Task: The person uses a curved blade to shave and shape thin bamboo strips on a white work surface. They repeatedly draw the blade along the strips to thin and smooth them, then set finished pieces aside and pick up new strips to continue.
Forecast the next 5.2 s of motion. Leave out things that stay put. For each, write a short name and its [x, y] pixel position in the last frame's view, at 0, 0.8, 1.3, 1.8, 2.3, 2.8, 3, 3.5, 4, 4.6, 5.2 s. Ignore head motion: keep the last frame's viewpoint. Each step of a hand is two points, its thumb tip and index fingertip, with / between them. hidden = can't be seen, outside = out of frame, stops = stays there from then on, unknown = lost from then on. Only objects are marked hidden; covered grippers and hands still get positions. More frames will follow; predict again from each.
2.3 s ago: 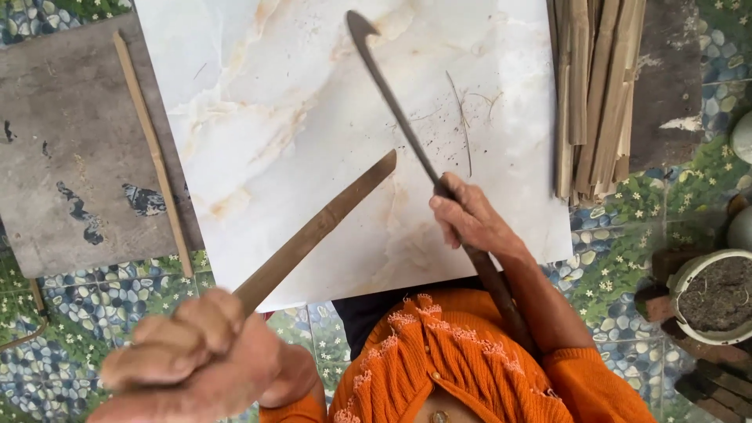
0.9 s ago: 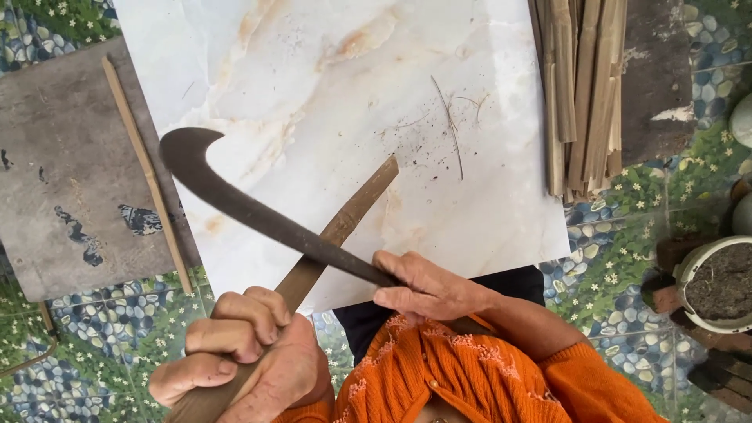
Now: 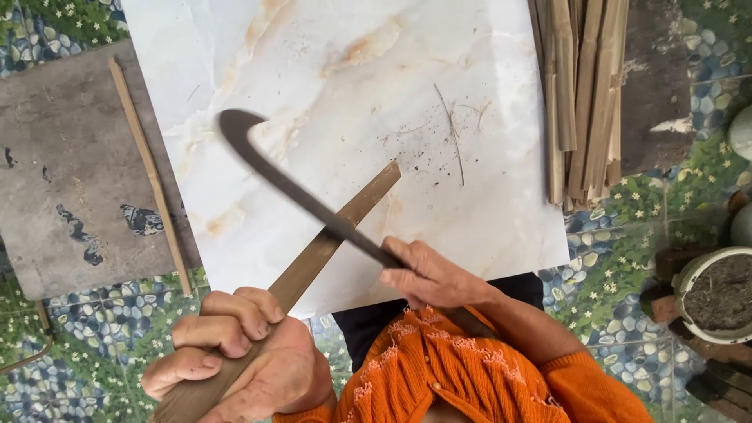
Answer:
curved hooked blade with long handle: [356, 239] [372, 228] [372, 219] [369, 223] [371, 225] [371, 227] [355, 236] [365, 236] [375, 233] [393, 219] [386, 213]
split bamboo strip: [304, 268] [305, 270] [299, 267] [294, 276] [296, 274] [301, 276] [299, 279] [297, 278] [299, 274] [295, 269] [264, 280]
left hand: outside/[213, 363] outside/[207, 363] [209, 399]/[196, 360] [258, 357]/[207, 367] [248, 347]/[204, 373] [263, 346]/[236, 357] [257, 352]/[209, 372] [253, 349]/[209, 374] [249, 343]/[207, 370] [226, 342]/[197, 362] outside
right hand: [383, 278]/[395, 280] [389, 259]/[396, 262] [386, 251]/[393, 253] [386, 259]/[394, 260] [388, 263]/[394, 265] [388, 262]/[396, 264] [387, 275]/[393, 277] [389, 272]/[396, 275] [396, 268]/[405, 272] [400, 251]/[414, 256] [398, 249]/[407, 252]

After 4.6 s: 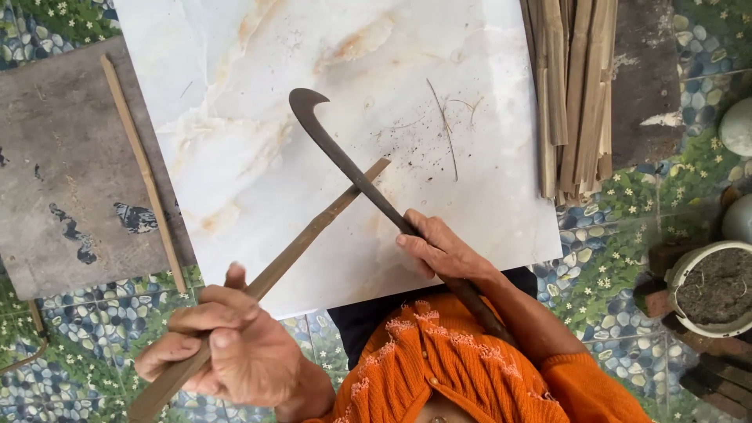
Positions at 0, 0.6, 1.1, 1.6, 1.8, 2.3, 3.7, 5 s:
curved hooked blade with long handle: [388, 210] [381, 204] [388, 200] [401, 198] [371, 222] [373, 232] [349, 255] [402, 187]
split bamboo strip: [288, 257] [259, 270] [265, 275] [287, 277] [301, 273] [310, 280] [308, 283] hidden
left hand: [219, 329]/[190, 348] outside outside outside/[176, 415] [177, 392]/[229, 381] [208, 386]/[256, 381] [247, 376]/[265, 394] unknown
right hand: [395, 242]/[409, 247] [392, 240]/[402, 243] [394, 234]/[404, 242] [408, 227]/[419, 237] [394, 258]/[397, 266] [392, 267]/[408, 273] [386, 289]/[400, 290] [406, 211]/[417, 218]

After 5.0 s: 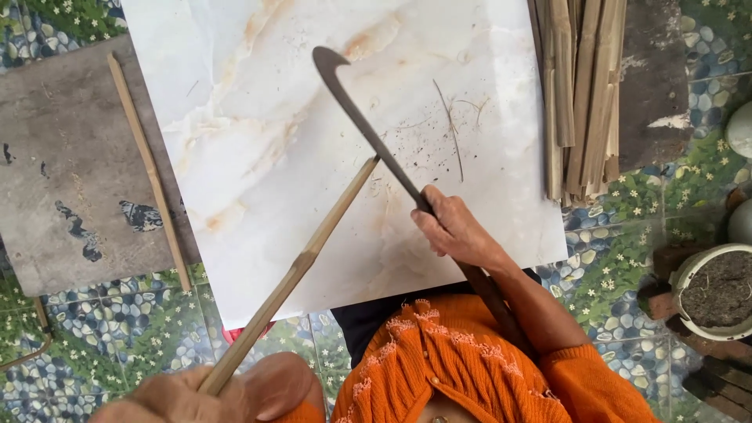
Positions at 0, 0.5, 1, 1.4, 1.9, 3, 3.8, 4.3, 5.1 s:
curved hooked blade with long handle: [410, 189] [358, 240] [352, 246] [371, 234] [342, 260] [377, 221] [368, 226] [365, 231] [374, 222]
right hand: [415, 213]/[425, 220] [394, 278]/[400, 280] [378, 288]/[393, 285] [388, 265]/[402, 268] [386, 289]/[393, 293] [397, 254]/[405, 260] [392, 263]/[402, 267] [393, 258]/[402, 264] [392, 253]/[405, 258]

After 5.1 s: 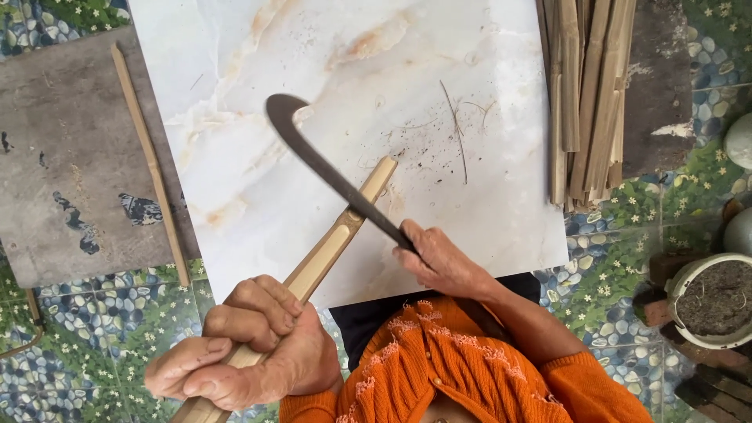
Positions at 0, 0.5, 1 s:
curved hooked blade with long handle: [380, 220] [378, 214] [358, 231]
split bamboo strip: [317, 262] [321, 253] [305, 274]
left hand: [203, 382]/[215, 354] [207, 368]/[227, 332] [284, 343]/[211, 391]

